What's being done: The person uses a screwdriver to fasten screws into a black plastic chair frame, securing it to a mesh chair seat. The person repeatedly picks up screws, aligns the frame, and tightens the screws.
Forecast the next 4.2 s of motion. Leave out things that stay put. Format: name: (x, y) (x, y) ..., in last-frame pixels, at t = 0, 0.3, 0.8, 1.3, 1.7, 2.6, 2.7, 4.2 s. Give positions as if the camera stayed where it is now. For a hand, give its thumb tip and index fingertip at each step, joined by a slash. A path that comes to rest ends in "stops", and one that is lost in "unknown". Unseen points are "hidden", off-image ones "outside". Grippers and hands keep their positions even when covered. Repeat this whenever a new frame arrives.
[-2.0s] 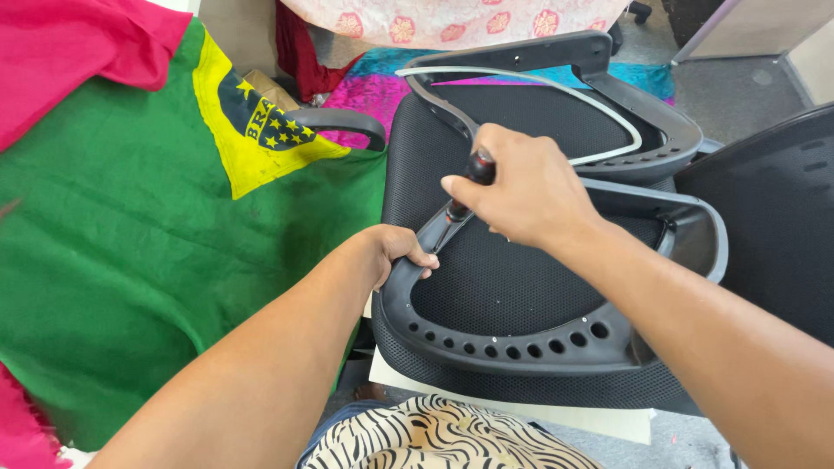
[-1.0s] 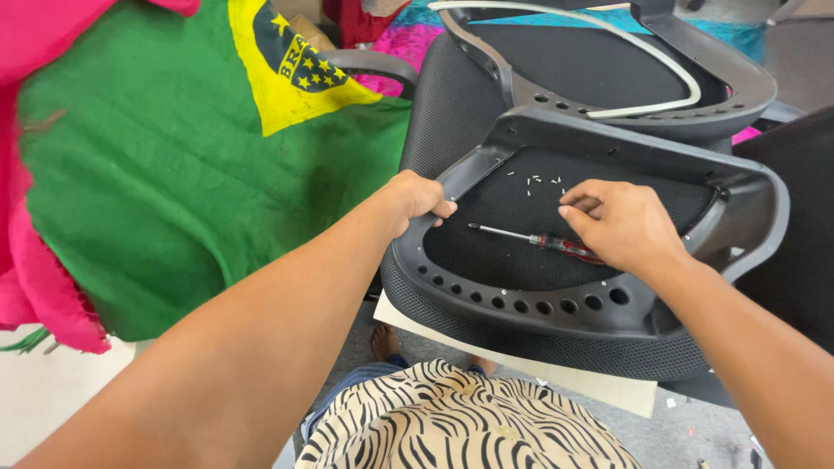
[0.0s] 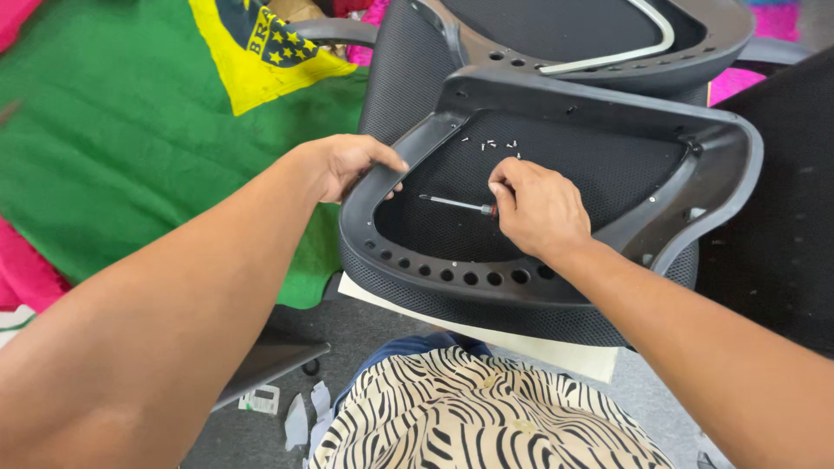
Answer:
black plastic chair frame with holes: (532, 274) (547, 281) (545, 291) (557, 280) (559, 275) (534, 281) stops
left hand: (407, 168)/(405, 177) (452, 114)/(452, 129) (441, 152)/(447, 150) (437, 143)/(443, 144) (434, 148)/(437, 156) (439, 142)/(437, 155) (439, 141)/(444, 151) (439, 151)/(446, 151)
right hand: (497, 188)/(498, 186) (491, 196)/(494, 195) (491, 203)/(493, 200) (553, 190)/(555, 188) (548, 197)/(550, 197) (543, 200)/(549, 200) (543, 200)/(548, 200) (509, 162)/(512, 164)

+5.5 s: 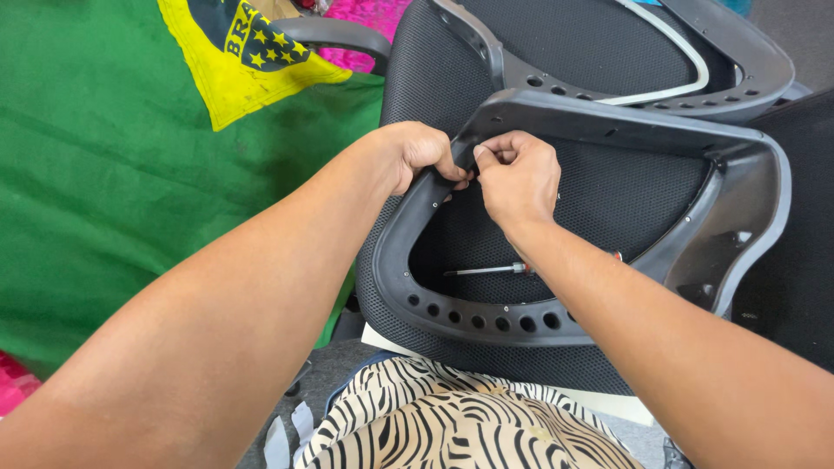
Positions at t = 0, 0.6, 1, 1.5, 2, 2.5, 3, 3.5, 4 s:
red and black screwdriver: (516, 268) (516, 268) (516, 268) (516, 268) (526, 259) (637, 134) (603, 93) (552, 89) (542, 94)
black plastic chair frame with holes: (547, 311) (562, 309) (564, 308) (562, 298) stops
left hand: (464, 178)/(471, 173) (463, 178)/(466, 175) (465, 173)/(467, 173) (462, 167)/(467, 146) (457, 173)/(466, 169) stops
right hand: (478, 149)/(482, 151) (482, 148)/(488, 154) (489, 153)/(489, 155) (575, 228)/(590, 219) (583, 276)/(581, 243) (686, 131)/(683, 111) (645, 73)/outside (583, 87)/(611, 25) (569, 90)/(593, 31)

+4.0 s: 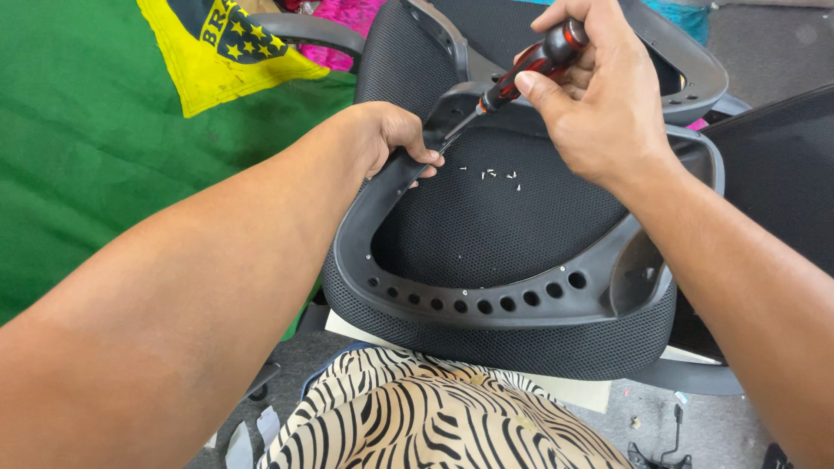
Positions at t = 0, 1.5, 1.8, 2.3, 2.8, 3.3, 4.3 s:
right hand: (524, 83)/(544, 28) (520, 84)/(536, 36) (509, 95)/(520, 50) (514, 93)/(529, 46) (502, 79)/(516, 33) (501, 84)/(515, 43) (505, 103)/(505, 53)

